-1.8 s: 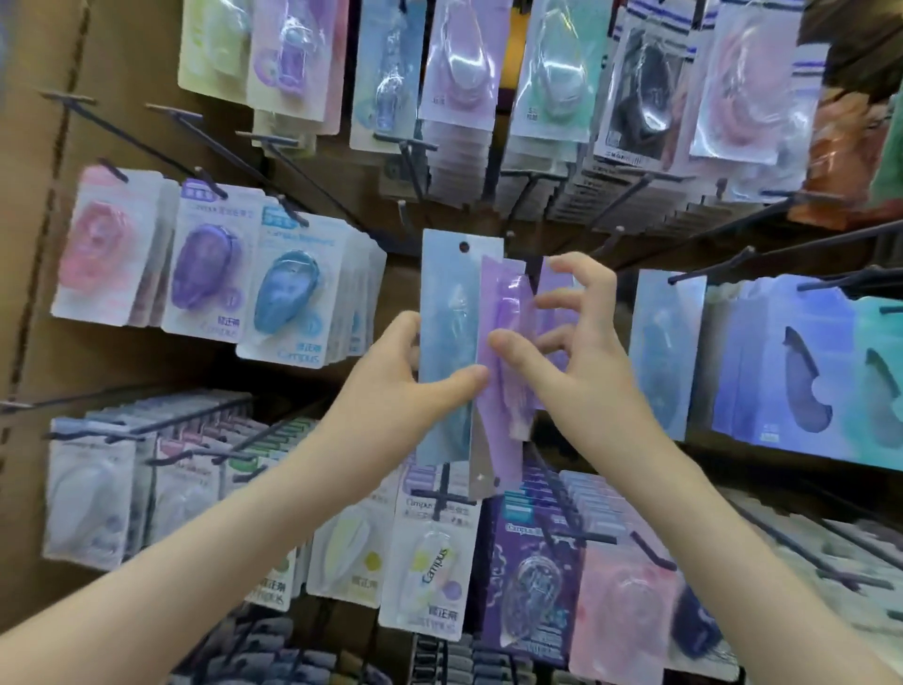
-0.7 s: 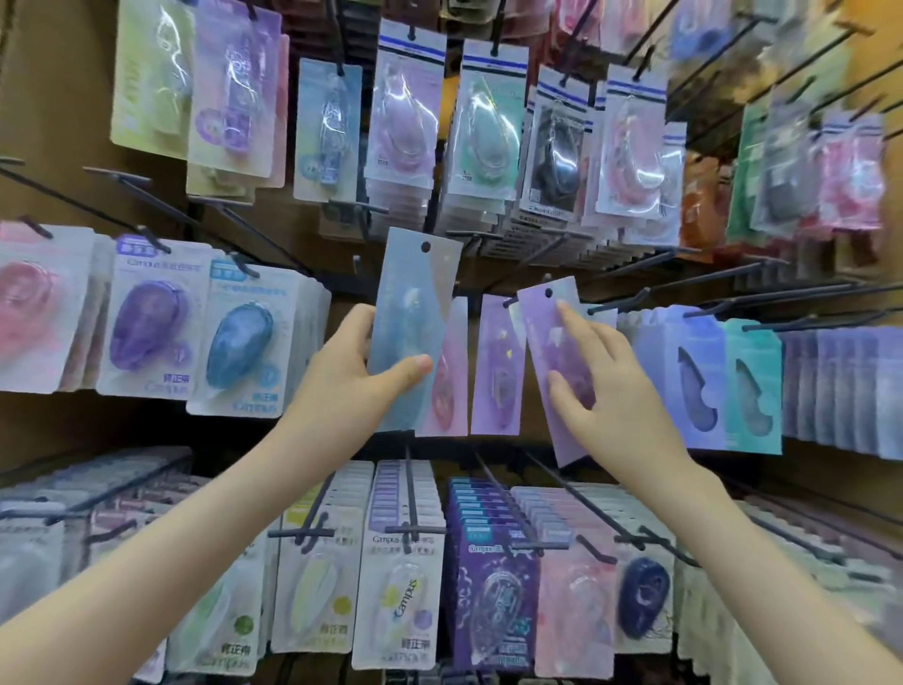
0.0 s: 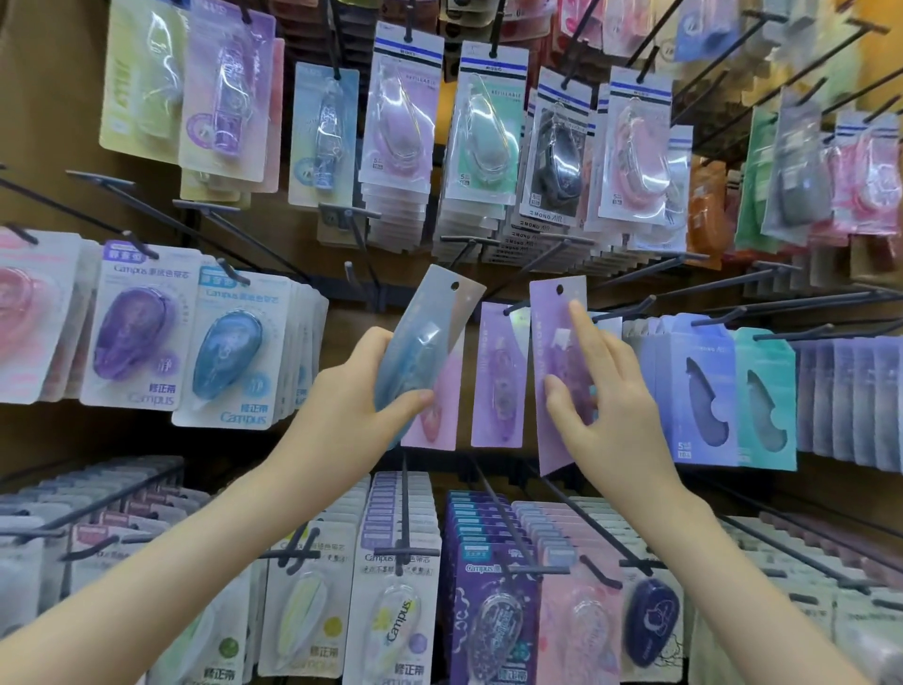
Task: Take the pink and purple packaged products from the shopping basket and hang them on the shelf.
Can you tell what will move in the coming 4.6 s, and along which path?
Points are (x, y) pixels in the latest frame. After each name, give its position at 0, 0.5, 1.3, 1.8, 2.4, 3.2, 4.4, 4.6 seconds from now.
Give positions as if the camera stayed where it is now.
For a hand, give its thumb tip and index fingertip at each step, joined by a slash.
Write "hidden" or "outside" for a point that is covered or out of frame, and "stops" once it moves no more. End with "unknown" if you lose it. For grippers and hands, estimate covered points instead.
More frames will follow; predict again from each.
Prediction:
purple correction tape pack: (563, 370) (507, 377) (522, 353) stops
light blue correction tape pack: (422, 353) (408, 371) (547, 405) (615, 394) (649, 368) (623, 387) hidden hidden
left hand: (435, 384)/(415, 350) (425, 393)/(398, 356) (557, 412)/(543, 382) (625, 427)/(606, 397) (589, 381)/(557, 331) (526, 398)/(536, 332) unknown
right hand: (545, 379)/(567, 298) (479, 379)/(510, 311) (563, 437)/(578, 393) (653, 348)/(665, 328) (616, 363)/(671, 288) (605, 371)/(619, 311) unknown

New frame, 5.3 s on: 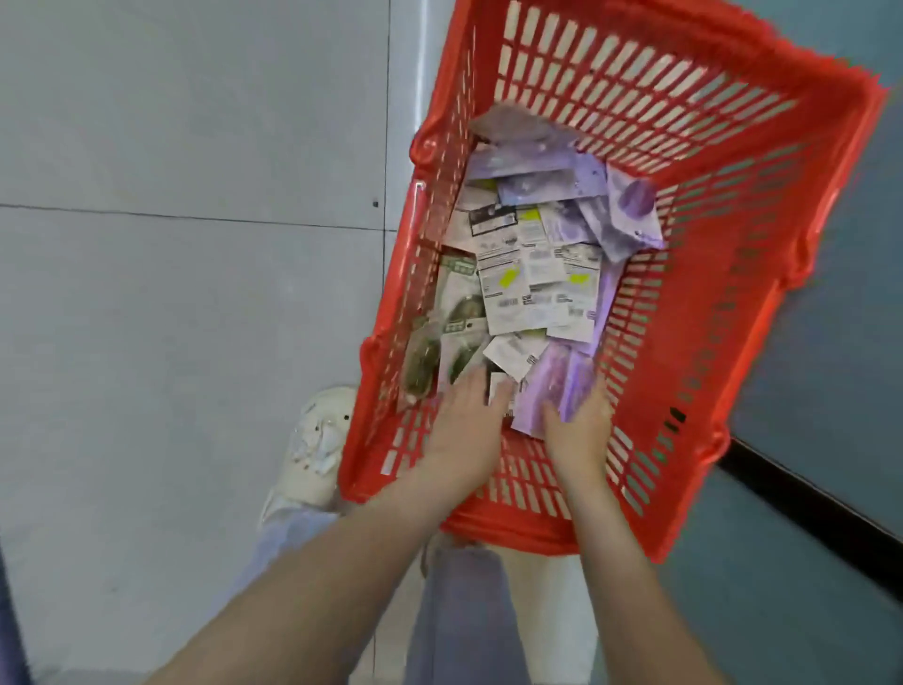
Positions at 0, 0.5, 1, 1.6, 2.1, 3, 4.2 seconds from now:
pink correction tape pack: (538, 391) (541, 384) (548, 375) hidden hidden hidden hidden
purple correction tape pack: (574, 381) (564, 378) (594, 385) hidden hidden hidden hidden
left hand: (481, 433)/(501, 384) (516, 407)/(537, 356) (542, 425)/(534, 364) unknown
right hand: (544, 406)/(589, 377) (533, 401)/(568, 386) (573, 425)/(610, 386) unknown

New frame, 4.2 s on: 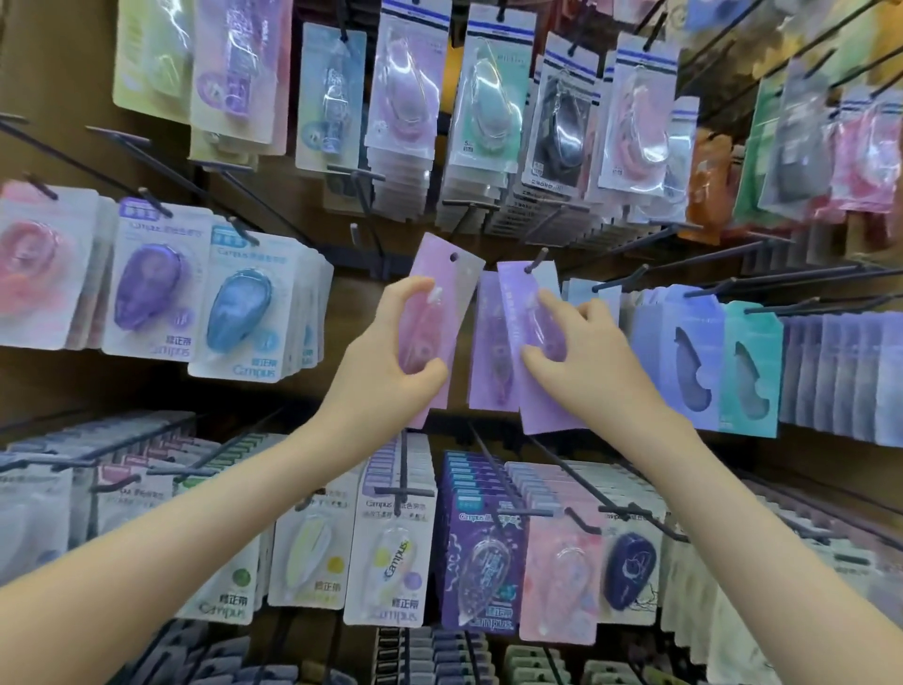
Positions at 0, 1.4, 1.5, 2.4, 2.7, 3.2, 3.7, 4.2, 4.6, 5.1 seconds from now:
purple correction tape pack: (540, 343) (506, 338) stops
left hand: (441, 358)/(435, 279) (415, 340)/(387, 258) (346, 358)/(330, 268) unknown
right hand: (531, 337)/(535, 282) (437, 353)/(467, 283) (358, 368)/(381, 287) unknown

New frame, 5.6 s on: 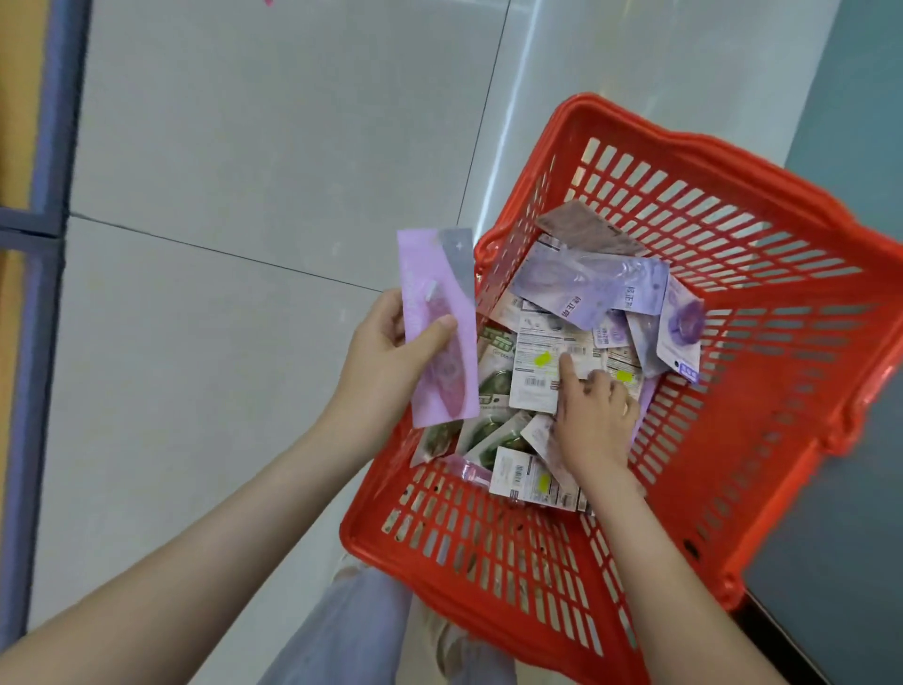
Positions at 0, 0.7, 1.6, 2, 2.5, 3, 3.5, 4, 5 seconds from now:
pink correction tape pack: (440, 328) (406, 355) (477, 393) hidden hidden hidden hidden hidden hidden
wide lavender correction tape pack: (571, 284) (581, 325) (627, 428) hidden hidden hidden hidden hidden hidden
left hand: (447, 321)/(443, 301) (412, 345)/(409, 332) (496, 397)/(484, 382) unknown
right hand: (570, 403)/(571, 361) (550, 355)/(555, 303) (608, 444)/(700, 358) unknown

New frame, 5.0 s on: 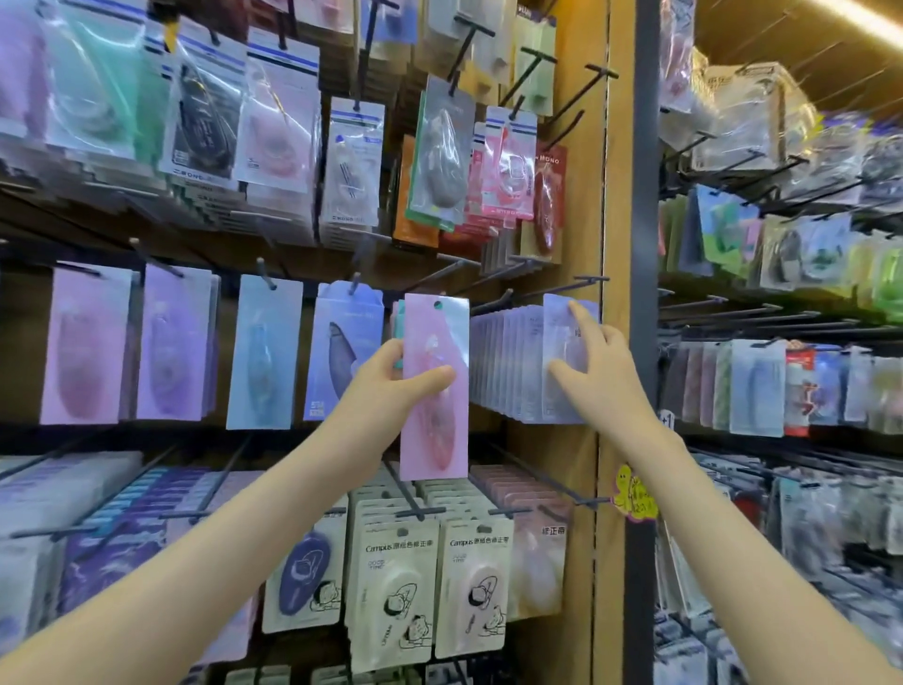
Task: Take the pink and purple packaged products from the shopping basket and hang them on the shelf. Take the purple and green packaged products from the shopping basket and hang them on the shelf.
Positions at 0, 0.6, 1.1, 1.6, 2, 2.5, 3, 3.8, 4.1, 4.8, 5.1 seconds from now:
pink correction tape pack: (435, 387) (372, 387) (285, 369) (251, 364) (13, 337) (6, 347) (69, 346) hidden hidden hidden hidden
wide lavender correction tape pack: (569, 359) (548, 363) (525, 363) (525, 363) hidden hidden hidden hidden hidden hidden hidden
left hand: (452, 364)/(443, 350) (390, 366)/(387, 349) (283, 336)/(303, 342) (233, 352)/(263, 329) outside/(29, 304) (1, 334)/(25, 341) outside unknown
right hand: (553, 355)/(571, 297) (528, 364)/(552, 308) (256, 370)/(287, 294) (227, 363)/(227, 271) outside outside (51, 343)/(68, 265) unknown

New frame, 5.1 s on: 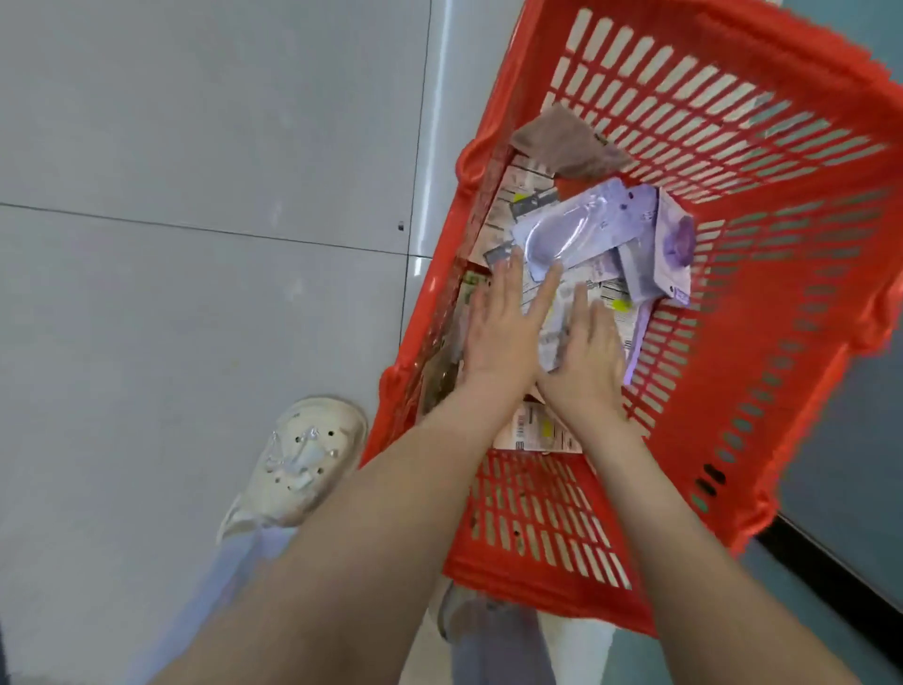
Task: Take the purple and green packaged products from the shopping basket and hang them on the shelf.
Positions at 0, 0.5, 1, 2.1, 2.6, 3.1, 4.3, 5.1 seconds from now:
wide lavender correction tape pack: (571, 229) (601, 214) (521, 258) hidden hidden hidden hidden hidden
purple correction tape pack: (553, 325) (577, 337) (590, 346) hidden hidden hidden hidden hidden
left hand: (524, 326)/(550, 254) (595, 249)/(581, 201) (529, 292)/(486, 228) unknown
right hand: (526, 353)/(584, 287) (558, 369)/(590, 326) (598, 374)/(627, 352) unknown

